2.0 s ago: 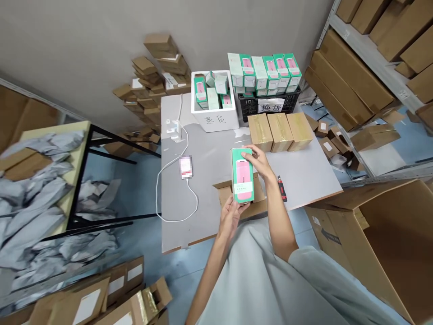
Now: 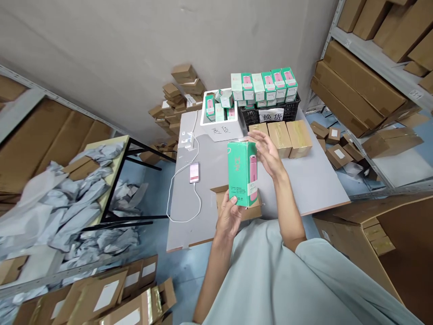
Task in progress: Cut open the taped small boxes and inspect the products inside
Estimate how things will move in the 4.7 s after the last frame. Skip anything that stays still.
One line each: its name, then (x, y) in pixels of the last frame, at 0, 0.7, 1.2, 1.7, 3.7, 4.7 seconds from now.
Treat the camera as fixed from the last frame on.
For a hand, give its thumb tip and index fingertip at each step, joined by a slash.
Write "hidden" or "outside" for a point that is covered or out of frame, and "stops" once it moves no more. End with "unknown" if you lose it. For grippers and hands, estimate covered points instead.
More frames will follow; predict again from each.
green and pink product box: (242, 173) (246, 174) (241, 175) (243, 173) (221, 170) (189, 103)
left hand: (235, 196)/(234, 189) (245, 196)/(237, 186) (232, 197)/(233, 189) (239, 198)/(235, 185) (200, 175)/(203, 176) (185, 112)/(185, 117)
right hand: (252, 145)/(249, 136) (240, 152)/(244, 149) (248, 152)/(246, 138) (242, 154)/(246, 144) (237, 156)/(241, 158) (198, 115)/(203, 116)

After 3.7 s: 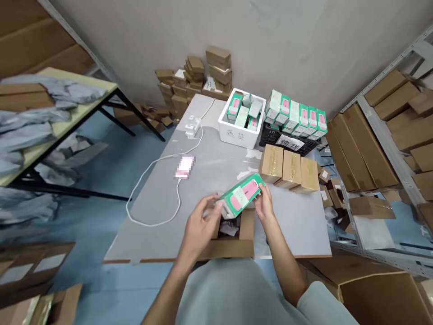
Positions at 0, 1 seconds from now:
green and pink product box: (241, 196) (225, 103)
left hand: (226, 203)/(222, 200) (217, 110)/(214, 114)
right hand: (259, 183)/(258, 184) (229, 119)/(231, 121)

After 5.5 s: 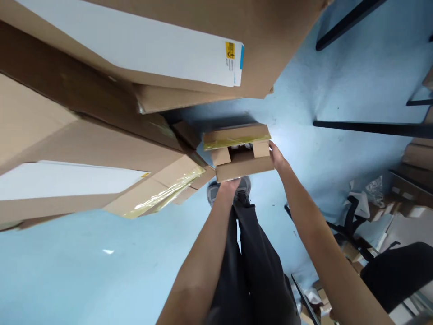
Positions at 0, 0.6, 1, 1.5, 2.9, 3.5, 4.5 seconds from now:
open cardboard box with packing paper: (240, 152) (232, 133) stops
left hand: (224, 154)/(231, 150) (235, 249)/(236, 230) unknown
right hand: (266, 136)/(260, 142) (294, 191)/(282, 191) unknown

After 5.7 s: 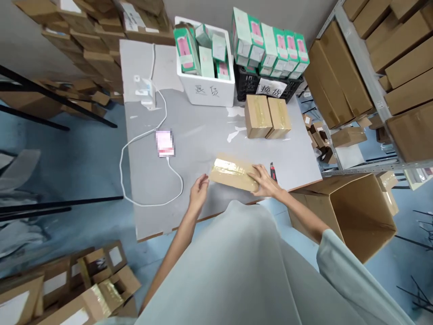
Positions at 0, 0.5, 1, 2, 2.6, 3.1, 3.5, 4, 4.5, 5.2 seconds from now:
left hand: (208, 181)/(208, 176) (212, 198)/(205, 185) (219, 190)/(217, 184) (220, 196)/(215, 189) (212, 183)/(213, 185) (207, 186)/(210, 188) (224, 200)/(212, 188) (219, 185)/(217, 182) (209, 184)/(210, 184) (211, 185)/(211, 184)

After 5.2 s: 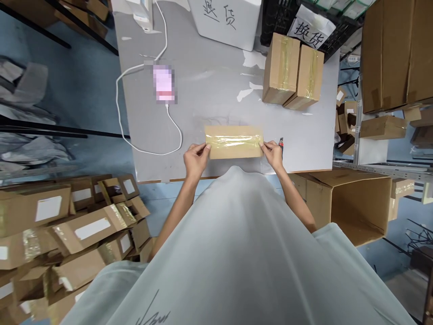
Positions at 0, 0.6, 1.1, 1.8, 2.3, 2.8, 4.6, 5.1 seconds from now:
small taped cardboard box: (234, 142) (230, 146) (240, 144) (238, 146) (242, 147) (264, 148) (220, 145) (234, 146)
left hand: (209, 147)/(209, 146) (202, 144)/(205, 149) (210, 141)/(212, 148) (223, 144)/(219, 142) (211, 141)/(214, 146) (239, 145)/(237, 147) (204, 142)/(202, 142) (205, 139)/(209, 144)
right hand: (259, 143)/(258, 145) (251, 145)/(250, 139) (259, 146)/(259, 143) (253, 141)/(250, 135) (256, 142)/(252, 138) (280, 144)/(287, 137) (234, 140)/(236, 129) (250, 143)/(250, 132)

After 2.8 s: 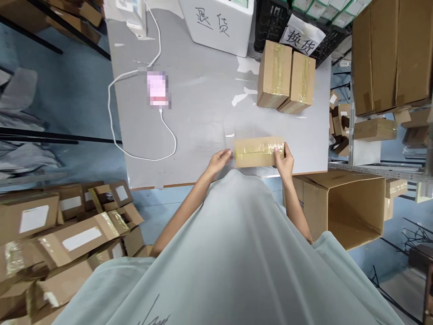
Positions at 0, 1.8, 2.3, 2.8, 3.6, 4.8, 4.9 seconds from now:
small taped cardboard box: (259, 152) (215, 150) (229, 151) (246, 149) (242, 149) (255, 151) (255, 151)
left hand: (234, 150)/(233, 151) (199, 148)/(197, 147) (200, 144)/(205, 149) (224, 144)/(223, 145) (227, 142)/(213, 129) unknown
right hand: (275, 148)/(282, 140) (229, 145)/(232, 134) (245, 148)/(245, 137) (273, 142)/(274, 136) (270, 135)/(270, 134) (295, 107)/(302, 114) (276, 130)/(291, 129)

